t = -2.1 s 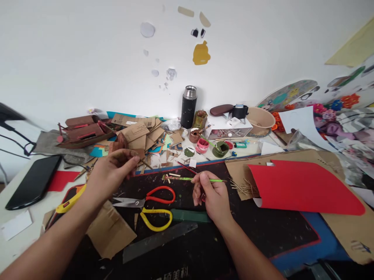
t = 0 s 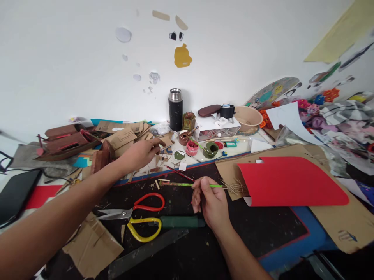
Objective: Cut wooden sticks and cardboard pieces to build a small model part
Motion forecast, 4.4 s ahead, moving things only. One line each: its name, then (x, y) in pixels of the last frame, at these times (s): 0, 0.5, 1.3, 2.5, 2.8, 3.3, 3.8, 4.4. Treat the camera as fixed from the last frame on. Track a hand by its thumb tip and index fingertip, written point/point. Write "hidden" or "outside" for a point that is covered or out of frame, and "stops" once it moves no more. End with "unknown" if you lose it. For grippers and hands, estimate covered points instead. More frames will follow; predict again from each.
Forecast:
green-handled paintbrush: (192, 185) (214, 192) (206, 194) (174, 187) (178, 183) stops
short wooden stick: (157, 184) (157, 184) (157, 185) (142, 185) stops
left hand: (161, 147)/(164, 147) (164, 155)/(164, 155) (155, 185)/(158, 185) (145, 187)/(140, 185) (146, 187)/(140, 185) (147, 187)/(140, 185) (147, 186)/(141, 186) (146, 187)/(142, 192)
right hand: (202, 177)/(193, 188) (228, 184)/(219, 193) (220, 185)/(213, 194) (182, 177)/(176, 189) (189, 174)/(182, 184) stops

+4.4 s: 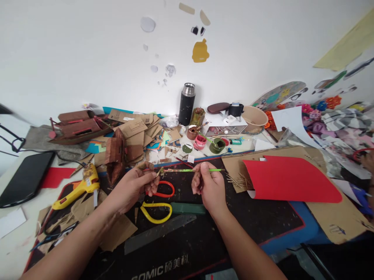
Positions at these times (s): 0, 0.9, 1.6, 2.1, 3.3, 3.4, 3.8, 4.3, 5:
left hand: (162, 174)/(156, 178) (164, 176)/(154, 169) stops

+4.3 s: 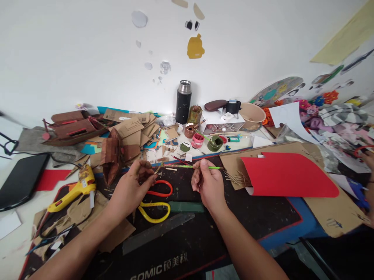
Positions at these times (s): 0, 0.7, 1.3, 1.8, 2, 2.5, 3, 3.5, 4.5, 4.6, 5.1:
green-handled paintbrush: (192, 166) (192, 166) (192, 167) (192, 166) (188, 168) (189, 168) (191, 167) (195, 165) (190, 166) (187, 167) (176, 174)
right hand: (203, 158)/(194, 168) (203, 158)/(194, 168) (203, 159)/(194, 168) (204, 158)/(195, 168) (200, 160)/(191, 169) (201, 160)/(192, 169) (203, 159)/(194, 168) (205, 158)/(196, 167) (199, 160)/(191, 168) (194, 161)/(187, 170) (164, 176)/(165, 178)

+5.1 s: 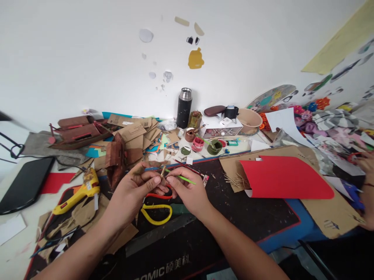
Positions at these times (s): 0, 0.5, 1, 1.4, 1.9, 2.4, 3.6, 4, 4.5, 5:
green-handled paintbrush: (178, 176) (177, 177) (176, 179) (177, 182) (174, 183) (174, 184) (183, 172) stops
short wooden stick: (163, 171) (165, 175) (166, 175) (164, 184) (165, 183) (163, 183) (150, 167) (151, 167) (152, 169) (154, 170)
left hand: (165, 179)/(156, 171) (165, 180)/(160, 174) (168, 180)/(163, 177) (166, 175)/(161, 178) (168, 182)/(165, 185) (162, 183)/(159, 186) (146, 163)/(143, 169) (149, 167)/(145, 170) (152, 170)/(148, 172) (152, 173)/(149, 174)
right hand: (167, 178)/(168, 180) (164, 179)/(166, 182) (165, 180)/(167, 181) (167, 183)/(168, 186) (167, 187)/(164, 189) (166, 186)/(163, 187) (185, 168)/(178, 178) stops

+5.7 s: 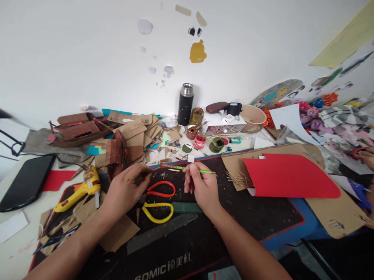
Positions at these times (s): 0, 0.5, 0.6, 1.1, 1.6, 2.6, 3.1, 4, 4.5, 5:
short wooden stick: (155, 169) (152, 167) (152, 166) (151, 168) (151, 168) (154, 171) (156, 172) (144, 154) (140, 131) hidden
left hand: (152, 174)/(152, 174) (149, 168)/(145, 168) (150, 167)/(145, 167) (150, 171)/(146, 169) (148, 172)/(146, 169) (154, 172)/(149, 174) (152, 176)/(151, 176) (138, 158)/(138, 156) (138, 134)/(138, 128) (145, 132)/(148, 126)
right hand: (190, 163)/(183, 174) (191, 163)/(184, 174) (191, 164)/(183, 175) (188, 165)/(181, 175) (190, 165)/(182, 176) (190, 167)/(182, 177) (191, 166)/(183, 176) (200, 163)/(192, 173) stops

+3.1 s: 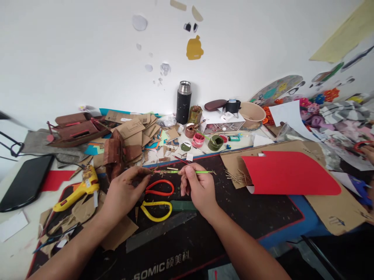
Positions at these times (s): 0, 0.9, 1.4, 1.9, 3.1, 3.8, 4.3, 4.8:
green-handled paintbrush: (183, 172) (192, 169) (193, 169) (193, 170) (191, 169) (253, 143) (239, 141) (230, 142)
short wooden stick: (154, 171) (141, 153) (138, 130) hidden hidden hidden hidden hidden
left hand: (150, 175)/(149, 175) (136, 157)/(136, 155) (136, 133)/(136, 127) (143, 131)/(146, 125) (126, 166)/(125, 177) (123, 177)/(125, 171) (125, 182)/(127, 176) (127, 184)/(128, 178)
right hand: (188, 165)/(181, 175) (197, 161)/(190, 171) (199, 162)/(191, 172) (199, 162)/(191, 173) (199, 161)/(191, 171) (258, 132)/(245, 142) (240, 132)/(234, 141) (234, 135)/(233, 138)

